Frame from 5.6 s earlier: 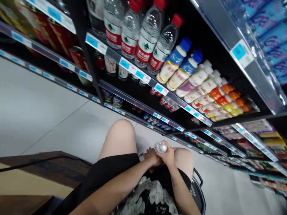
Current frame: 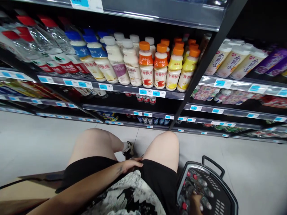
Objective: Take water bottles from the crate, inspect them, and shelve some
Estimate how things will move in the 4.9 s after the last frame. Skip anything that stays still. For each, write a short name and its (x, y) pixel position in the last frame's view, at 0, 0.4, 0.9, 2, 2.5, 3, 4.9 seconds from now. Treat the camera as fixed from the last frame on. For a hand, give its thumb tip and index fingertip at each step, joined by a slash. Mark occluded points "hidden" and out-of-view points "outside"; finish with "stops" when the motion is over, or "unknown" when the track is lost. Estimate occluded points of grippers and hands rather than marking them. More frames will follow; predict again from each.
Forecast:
clear water bottle with blue bird label: hidden hidden (191, 159) (143, 150) (144, 149) (146, 151) (143, 151)
left hand: (143, 167)/(147, 160) (143, 167)/(146, 161) (142, 155)/(144, 154) (142, 163)/(146, 162) (143, 162)/(147, 159) (144, 162)/(149, 163) (140, 160)/(147, 161)

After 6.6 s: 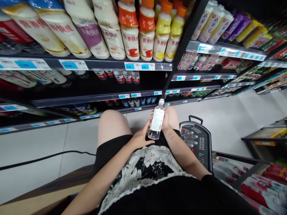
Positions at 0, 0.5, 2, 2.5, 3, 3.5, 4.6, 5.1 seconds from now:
right hand: (167, 108)/(152, 110) (160, 109)/(145, 116) stops

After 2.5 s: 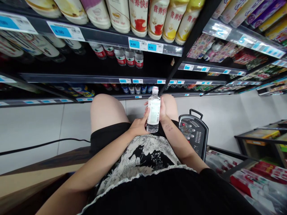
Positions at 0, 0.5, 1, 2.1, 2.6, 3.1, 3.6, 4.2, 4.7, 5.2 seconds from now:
clear water bottle with blue bird label: (154, 111) (154, 111) (154, 111) (154, 111) (154, 111) (154, 111) (154, 111) (144, 107) (140, 112) (125, 88)
left hand: (152, 130)/(147, 107) (152, 130)/(147, 107) (153, 130)/(147, 107) (152, 129)/(147, 107) (152, 130)/(148, 107) (152, 130)/(148, 107) (152, 130)/(147, 108) (147, 119)/(144, 111) (134, 126)/(141, 118) (131, 114)/(129, 111)

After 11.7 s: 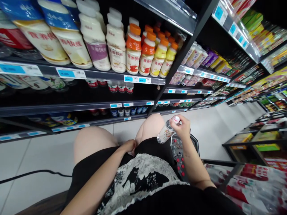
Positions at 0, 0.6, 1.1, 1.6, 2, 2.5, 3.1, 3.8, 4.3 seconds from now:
clear water bottle with white floral label: (167, 131) (163, 128) (148, 132) (148, 128) (149, 128) (148, 132) stops
left hand: (135, 151)/(134, 151) (140, 136)/(141, 136) (144, 146)/(148, 142) (150, 142)/(146, 134) (148, 136)/(144, 130) (146, 129)/(149, 131) (145, 129)/(149, 134) (145, 130)/(147, 134) (147, 133)/(148, 139)
right hand: (170, 120)/(172, 121) (161, 120)/(162, 116) (154, 117)/(150, 120) (154, 118)/(147, 119) (158, 116)/(148, 119) (156, 117)/(148, 122) stops

